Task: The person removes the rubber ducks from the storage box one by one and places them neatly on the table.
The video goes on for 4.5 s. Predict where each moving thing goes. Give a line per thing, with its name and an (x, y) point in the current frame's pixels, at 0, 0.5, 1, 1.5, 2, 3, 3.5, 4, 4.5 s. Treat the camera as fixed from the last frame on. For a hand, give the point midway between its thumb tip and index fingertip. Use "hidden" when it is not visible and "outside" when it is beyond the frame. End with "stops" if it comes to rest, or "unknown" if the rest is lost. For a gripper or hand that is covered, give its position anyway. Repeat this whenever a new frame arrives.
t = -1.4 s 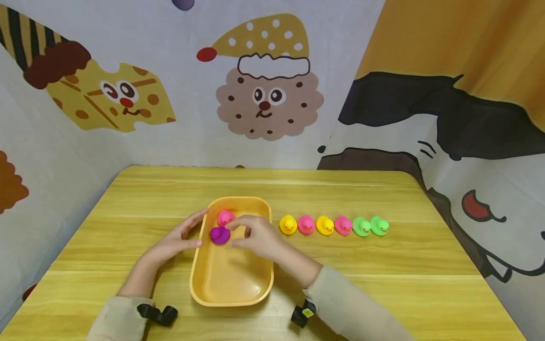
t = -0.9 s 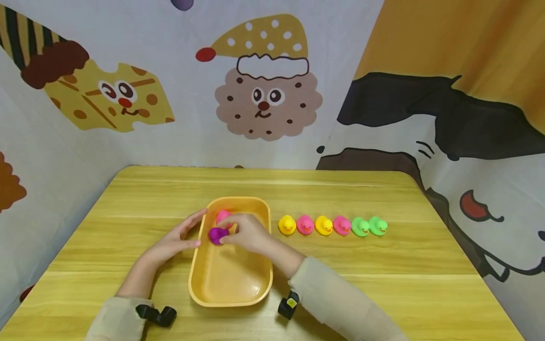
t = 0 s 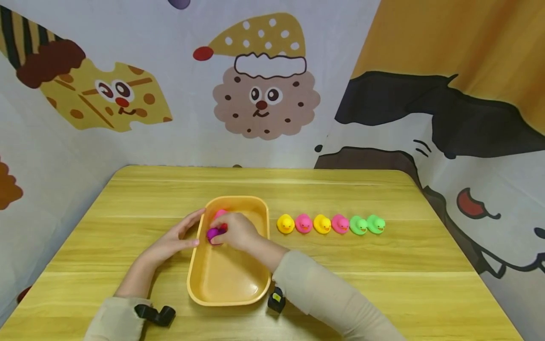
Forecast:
purple rubber duck: (215, 235) (215, 235) (216, 231) (217, 227) (224, 222) (257, 220) (281, 218) (301, 218) (325, 219)
right hand: (210, 236) (211, 236) (212, 232) (213, 228) (222, 222) (259, 222) (285, 220) (306, 221) (330, 221)

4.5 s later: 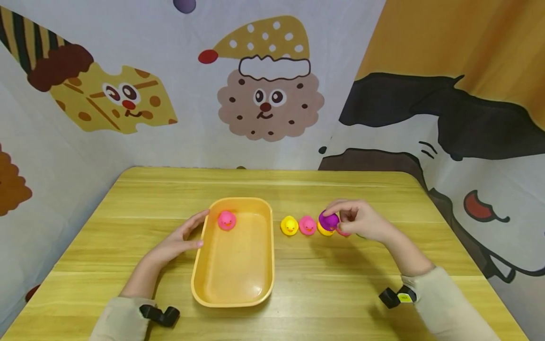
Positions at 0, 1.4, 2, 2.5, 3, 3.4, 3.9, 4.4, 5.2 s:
purple rubber duck: (329, 221) (389, 222) (401, 220) (401, 222) (400, 224) stops
right hand: (334, 223) (395, 222) (406, 219) (405, 221) (403, 224) (402, 226) (402, 226) (403, 225) (400, 211)

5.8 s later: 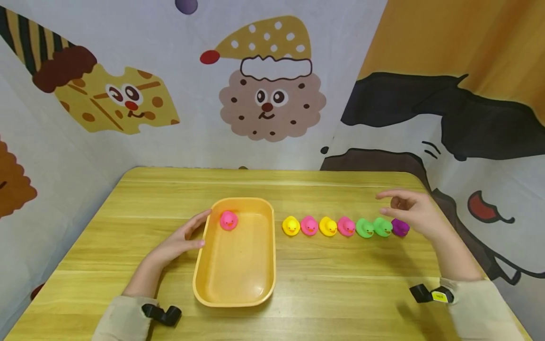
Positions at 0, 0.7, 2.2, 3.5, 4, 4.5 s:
right hand: (383, 204) (338, 203) (249, 220) (229, 221) stops

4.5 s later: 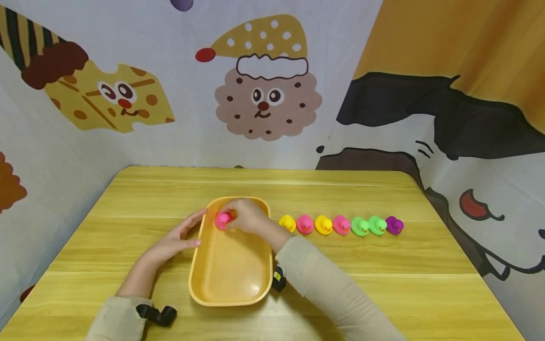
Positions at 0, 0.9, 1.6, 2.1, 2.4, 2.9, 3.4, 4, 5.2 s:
pink rubber duck: (224, 221) (228, 214) (242, 207) (260, 206) (273, 205) (298, 203) (324, 205) (349, 213) (393, 217)
right hand: (222, 223) (226, 215) (242, 210) (260, 207) (275, 207) (301, 206) (329, 209) (354, 215) (400, 217)

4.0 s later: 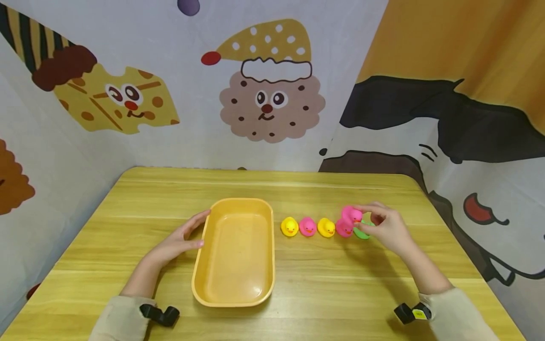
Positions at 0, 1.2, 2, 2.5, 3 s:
pink rubber duck: (352, 215) (396, 219) (417, 221) (419, 226) (415, 229)
right hand: (357, 218) (403, 220) (426, 221) (427, 226) (422, 228)

